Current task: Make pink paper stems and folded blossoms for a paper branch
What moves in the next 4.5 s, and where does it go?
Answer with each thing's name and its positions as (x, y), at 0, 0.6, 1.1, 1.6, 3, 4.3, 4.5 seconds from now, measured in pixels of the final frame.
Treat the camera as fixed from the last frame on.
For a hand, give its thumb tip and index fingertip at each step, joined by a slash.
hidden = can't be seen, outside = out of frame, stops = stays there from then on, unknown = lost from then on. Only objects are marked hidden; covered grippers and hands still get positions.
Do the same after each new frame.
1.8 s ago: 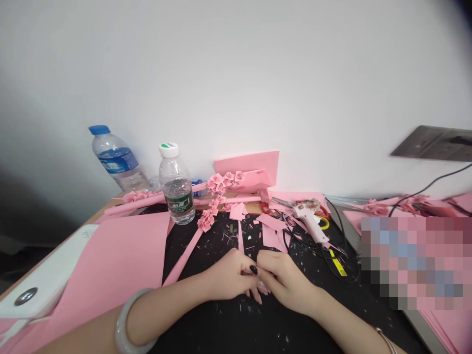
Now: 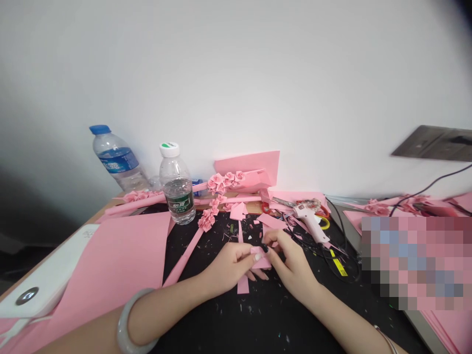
small folded pink paper blossom: (260, 258) (260, 254) (258, 248) (258, 246) (258, 251) stops
left hand: (265, 253)/(266, 266) (261, 252)/(260, 255) (258, 247)/(260, 250) (255, 245)/(263, 245) (257, 246)/(256, 247) (256, 248)/(255, 242) (257, 251)/(257, 245)
right hand: (267, 247)/(264, 249) (267, 244)/(270, 252) (265, 245)/(266, 247) (267, 244)/(264, 248) (265, 246)/(264, 254) (263, 246)/(261, 256) (259, 248)/(266, 264)

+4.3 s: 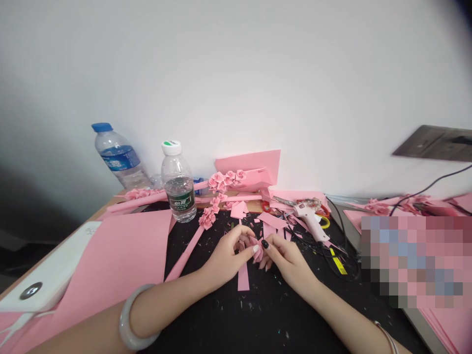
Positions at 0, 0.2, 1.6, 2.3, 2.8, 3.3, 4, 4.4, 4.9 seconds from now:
left hand: (257, 246)/(256, 240) (257, 248)/(258, 243) (258, 245)/(244, 251) (261, 247)/(251, 255) (265, 253)/(253, 264) (268, 258)/(251, 264) (266, 251)/(255, 263) (264, 247)/(256, 263) (262, 245)/(258, 261)
right hand: (263, 244)/(262, 254) (260, 246)/(267, 262) (261, 251)/(265, 268) (264, 250)/(271, 265) (263, 256)/(267, 268) (261, 259)/(266, 272) (263, 254)/(268, 270) (265, 250)/(269, 268) (266, 246)/(267, 264)

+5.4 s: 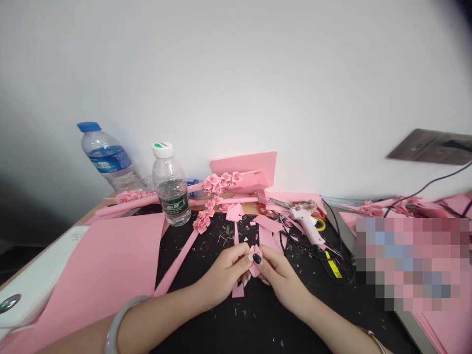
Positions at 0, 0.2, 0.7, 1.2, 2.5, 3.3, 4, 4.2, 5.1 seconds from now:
small folded pink paper blossom: (255, 263) (255, 264) (257, 265) (255, 266) (253, 267) (258, 251) (254, 253) (254, 250) (256, 246)
left hand: (256, 253)/(252, 270) (257, 252)/(251, 270) (257, 254)/(253, 272) (257, 253)/(253, 274) (253, 253)/(249, 275) (253, 242)/(250, 267) (256, 252)/(249, 264) (251, 250)/(247, 264) (251, 246)/(254, 245)
right hand: (255, 257)/(259, 271) (255, 254)/(259, 271) (257, 256)/(257, 275) (257, 257)/(261, 277) (257, 258)/(260, 272) (266, 250)/(274, 265) (262, 252)/(269, 266) (261, 250)/(266, 265) (261, 248)/(261, 258)

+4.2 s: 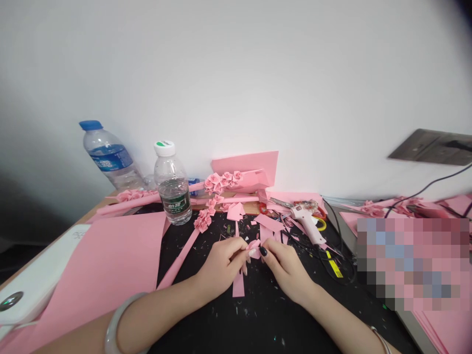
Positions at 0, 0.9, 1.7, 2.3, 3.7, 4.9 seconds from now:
left hand: (252, 249)/(248, 263) (252, 246)/(255, 244) (256, 249)/(251, 240) (254, 241)/(255, 235) (250, 253)/(252, 258) (255, 244)/(254, 241)
right hand: (262, 249)/(267, 264) (262, 247)/(262, 257) (260, 248)/(262, 257) (262, 243)/(269, 255) (260, 251)/(266, 264) (263, 246)/(264, 255)

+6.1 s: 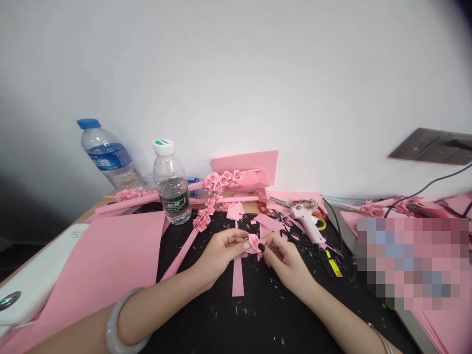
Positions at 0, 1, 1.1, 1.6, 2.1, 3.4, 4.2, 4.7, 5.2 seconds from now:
small folded pink paper blossom: (253, 244) (257, 246) (258, 246) (257, 247) (253, 250) (250, 244) (246, 235) (246, 235) (242, 232)
pale pink hot glue gun: (305, 217) (305, 217) (305, 217) (305, 217) (305, 217) (305, 217) (308, 213) (305, 202) (303, 207)
left hand: (252, 244)/(252, 238) (255, 247)/(256, 241) (255, 248)/(257, 241) (254, 248)/(256, 241) (254, 250)/(254, 246) (257, 251)/(259, 237) (250, 241)/(248, 230) (251, 240)/(248, 228) (247, 236)/(243, 223)
right hand: (262, 246)/(263, 254) (256, 257)/(263, 257) (257, 256)/(262, 257) (267, 247)/(266, 259) (260, 250)/(266, 262) (259, 258)/(254, 251) (309, 219)/(314, 213) (304, 212)/(309, 202) (293, 222)/(292, 222)

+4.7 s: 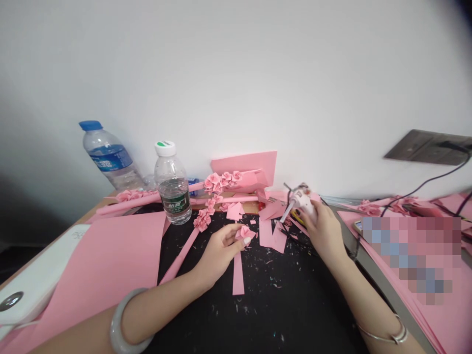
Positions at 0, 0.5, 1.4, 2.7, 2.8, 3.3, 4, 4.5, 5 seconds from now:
small folded pink paper blossom: (246, 234) (242, 232) (243, 234) (249, 239) (252, 241) (254, 247) stops
pale pink hot glue gun: (303, 202) (301, 207) (282, 230) (286, 215) (289, 220) stops
left hand: (250, 239)/(248, 228) (247, 236)/(242, 223) (246, 240)/(245, 227) (252, 244)/(247, 236) (255, 247)/(250, 238) (259, 254)/(255, 246) (259, 255)/(257, 249) (257, 256)/(257, 250) (257, 253)/(258, 246)
right hand: (302, 211)/(307, 202) (292, 221)/(291, 221) (277, 237)/(275, 235) (280, 237)/(275, 218) (273, 247)/(265, 231) (262, 249)/(260, 247) stops

